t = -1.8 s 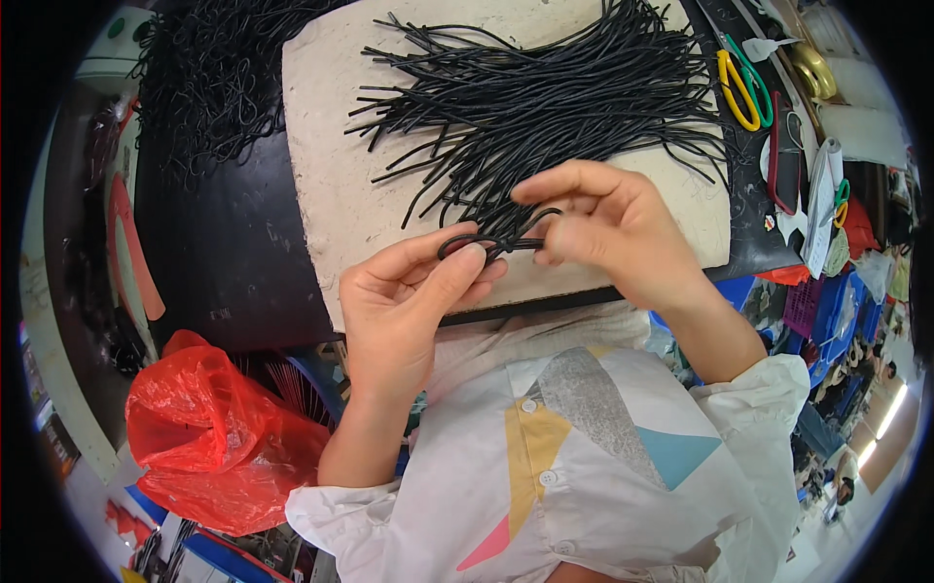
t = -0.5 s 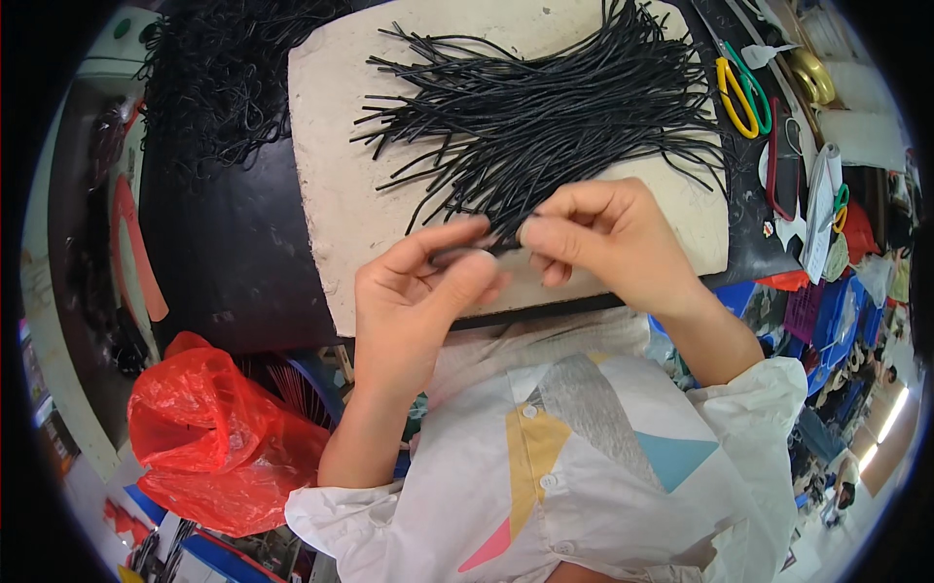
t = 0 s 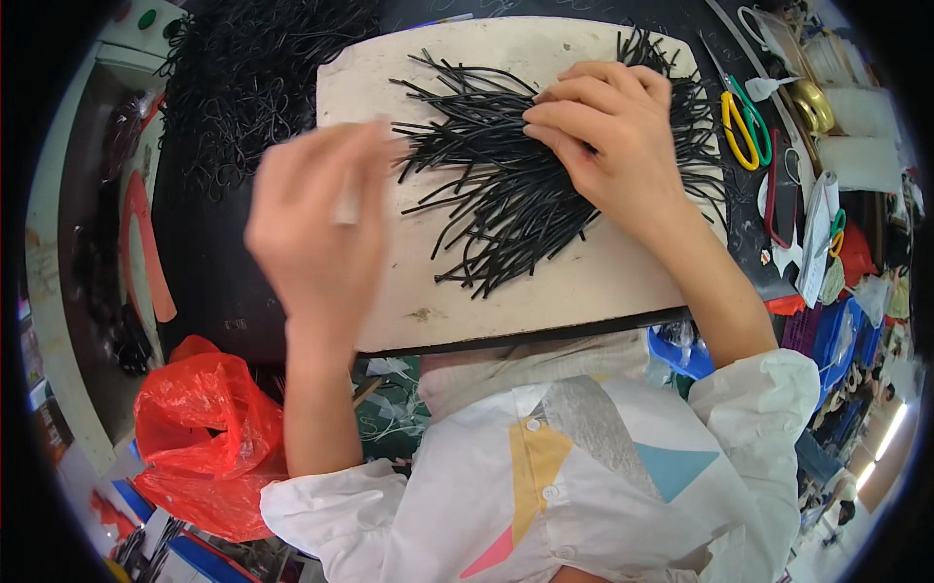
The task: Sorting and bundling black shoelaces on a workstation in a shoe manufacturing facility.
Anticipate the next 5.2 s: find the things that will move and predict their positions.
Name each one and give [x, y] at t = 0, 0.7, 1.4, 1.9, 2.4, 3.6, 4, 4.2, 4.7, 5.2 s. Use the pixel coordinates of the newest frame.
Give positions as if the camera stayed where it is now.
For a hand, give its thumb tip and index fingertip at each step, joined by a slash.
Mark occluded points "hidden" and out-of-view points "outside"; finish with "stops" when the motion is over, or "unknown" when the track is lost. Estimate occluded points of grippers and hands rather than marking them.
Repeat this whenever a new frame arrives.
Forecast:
black shoelace: hidden [427, 160] [484, 237] [520, 235] [529, 295] [517, 284] [526, 302] [518, 301] [502, 271] [522, 276]
left hand: [385, 154]/[374, 123] [402, 185]/[398, 166] [442, 250]/[439, 221] [495, 268]/[493, 235] [539, 317]/[541, 305] [506, 300]/[509, 288] [498, 306]/[501, 283] [494, 291]/[484, 277] [474, 265]/[478, 256] [500, 292]/[503, 272]
right hand: [548, 127]/[544, 121] [497, 193]/[487, 166] [556, 240]/[552, 225] [537, 235]/[556, 216] [497, 237]/[469, 203] [533, 288]/[535, 255] [533, 285]/[516, 274] [544, 297]/[530, 286] [550, 274]/[540, 265] [542, 261]/[532, 237]

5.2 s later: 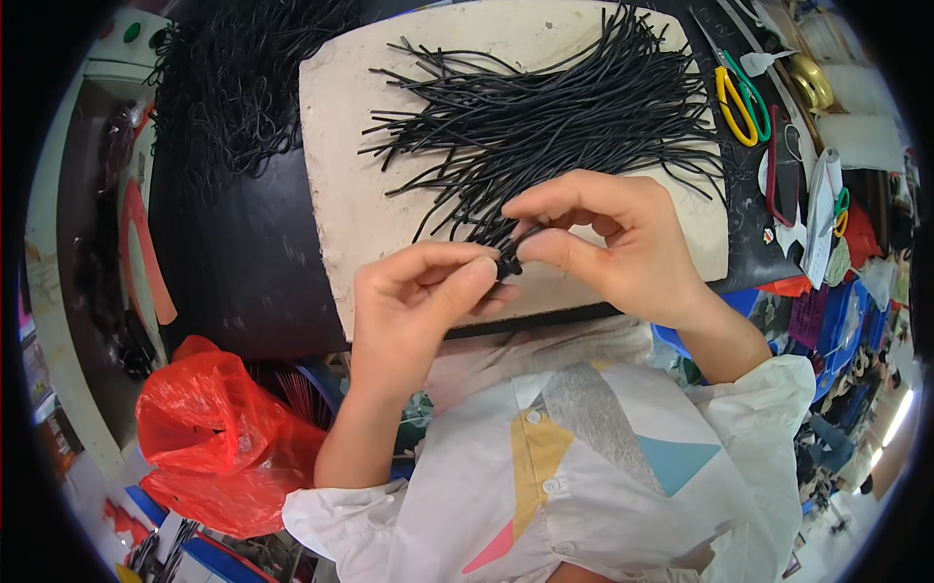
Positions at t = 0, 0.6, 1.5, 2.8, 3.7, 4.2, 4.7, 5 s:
black shoelace: [508, 258] [500, 264] [484, 249] [498, 253] [475, 266] [510, 263] [507, 258] [514, 256]
left hand: [486, 275]/[490, 255] [484, 266]/[484, 248] [458, 240]/[461, 222] [480, 258]/[480, 238] [415, 238]/[442, 251] [507, 274]/[514, 275] [499, 279]/[496, 237] [496, 281]/[484, 230]
right hand: [527, 242]/[516, 217] [528, 252]/[522, 243] [518, 254]/[519, 249] [524, 227]/[514, 221] [513, 274]/[521, 267] [525, 262]/[518, 257] [529, 255]/[526, 247] [534, 237]/[531, 245]

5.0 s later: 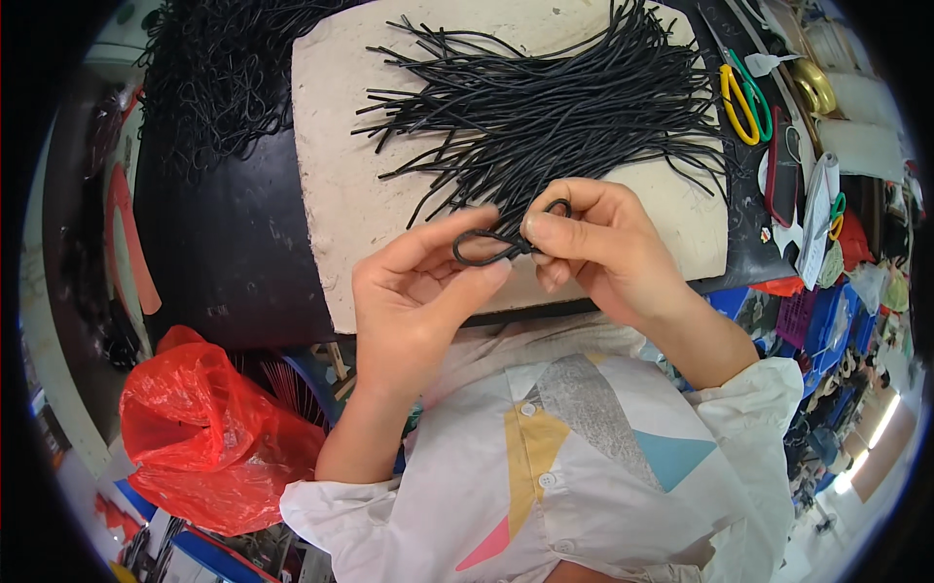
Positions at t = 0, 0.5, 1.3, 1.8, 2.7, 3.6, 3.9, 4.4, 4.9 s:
black shoelace: hidden hidden hidden [480, 188] [463, 193] [426, 230] [516, 274] [502, 236] [514, 268]
left hand: [497, 271]/[486, 217] [397, 215]/[463, 223] [322, 122]/[313, 93] [425, 221]/[427, 180] [418, 230]/[409, 193] [517, 283]/[513, 269] [470, 257]/[473, 234] [493, 259]/[501, 238] [492, 270]/[492, 252]
right hand: [541, 225]/[536, 233] [553, 207]/[539, 220] [541, 132]/[546, 126] [542, 178]/[540, 160] [536, 201]/[534, 184] [456, 248]/[400, 198] [520, 158]/[516, 144] [513, 244]/[505, 216] [530, 250]/[509, 237]

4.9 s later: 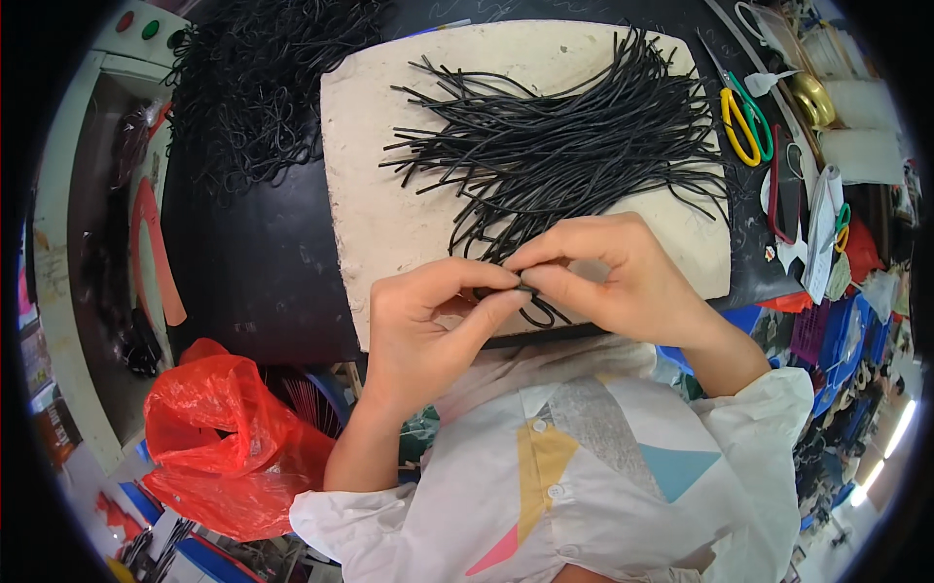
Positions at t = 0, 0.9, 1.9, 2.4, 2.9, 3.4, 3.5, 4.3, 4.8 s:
black shoelace: [528, 293] [518, 268] [516, 269] [513, 267] [512, 267] [504, 257] [501, 258] [520, 261] [524, 265]
left hand: [508, 295]/[508, 279] [487, 281]/[493, 263] [497, 276]/[497, 258] [492, 267]/[489, 249] [489, 269]/[495, 253] [466, 252]/[473, 241] [456, 250]/[467, 246] [491, 277]/[483, 237] [499, 293]/[490, 246]
right hand: [542, 277]/[524, 266] [551, 243]/[541, 238] [548, 264]/[542, 247] [547, 251]/[543, 237] [535, 273]/[532, 259] [542, 270]/[539, 256] [543, 272]/[543, 261] [554, 226]/[540, 230] [553, 244]/[542, 248]

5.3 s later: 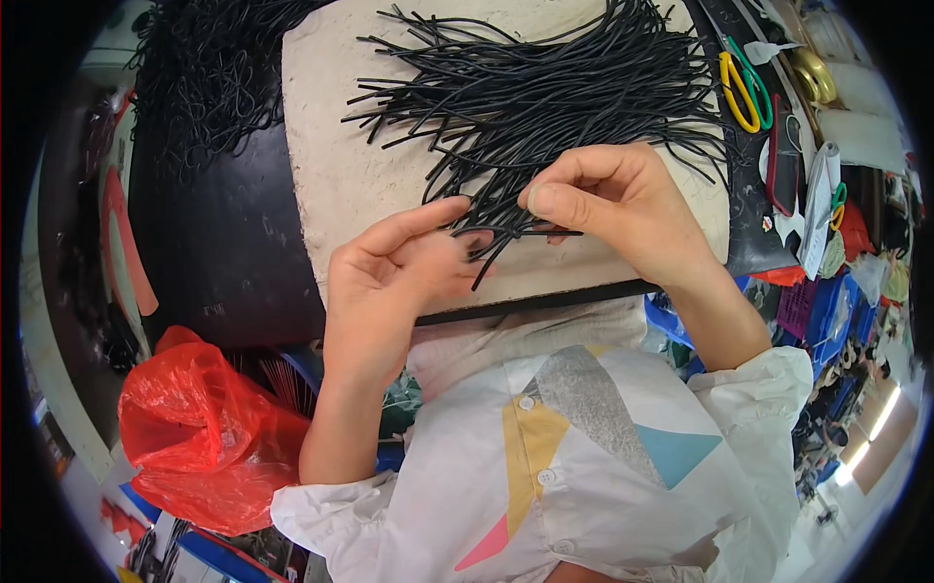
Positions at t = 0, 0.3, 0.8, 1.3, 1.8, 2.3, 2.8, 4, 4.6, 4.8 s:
black shoelace: [506, 230] [504, 231] [508, 249] [507, 241] [503, 246] [500, 249] [328, 131] hidden hidden hidden
black shoelace: hidden hidden hidden hidden hidden hidden hidden [504, 174] [520, 195] [501, 199]
left hand: [438, 228]/[459, 211] [452, 230]/[464, 212] [499, 266]/[498, 229] [490, 274]/[497, 244] [479, 262]/[494, 241] [465, 232]/[493, 238] [325, 155]/[323, 143] [496, 193]/[487, 159] [481, 208]/[471, 174] [491, 221]/[483, 184]
right hand: [538, 194]/[529, 200] [541, 197]/[527, 204] [524, 253]/[515, 238] [515, 250]/[509, 235] [518, 253]/[505, 244] [539, 229]/[530, 239] [585, 180]/[584, 172] [528, 173]/[531, 185] [549, 203]/[556, 186] [532, 193]/[542, 171]

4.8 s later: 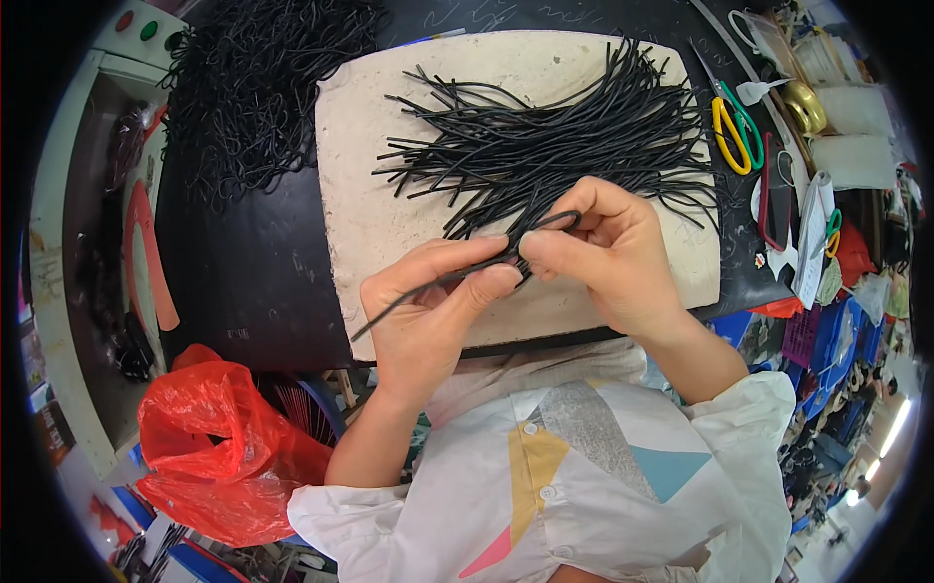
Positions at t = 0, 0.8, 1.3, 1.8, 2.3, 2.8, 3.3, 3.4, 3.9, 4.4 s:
black shoelace: [511, 254] [485, 241] [529, 286] [522, 301] [521, 272] [506, 263] [512, 284] [516, 286] [510, 286] [510, 279]
left hand: [502, 271]/[496, 240] [457, 242]/[461, 224] [519, 304]/[523, 281] [510, 307]/[506, 284] [489, 292]/[476, 277] [488, 286]/[488, 263] [487, 279]/[498, 271] [493, 283]/[502, 271] [497, 290]/[497, 271] [490, 279]/[493, 260]
right hand: [536, 249]/[545, 229] [538, 266]/[534, 249] [535, 278]/[527, 263] [536, 289]/[525, 283] [546, 266]/[534, 256] [547, 268]/[542, 248] [544, 270]/[530, 248] [543, 274]/[529, 250] [540, 274]/[538, 262] [530, 284]/[530, 277]

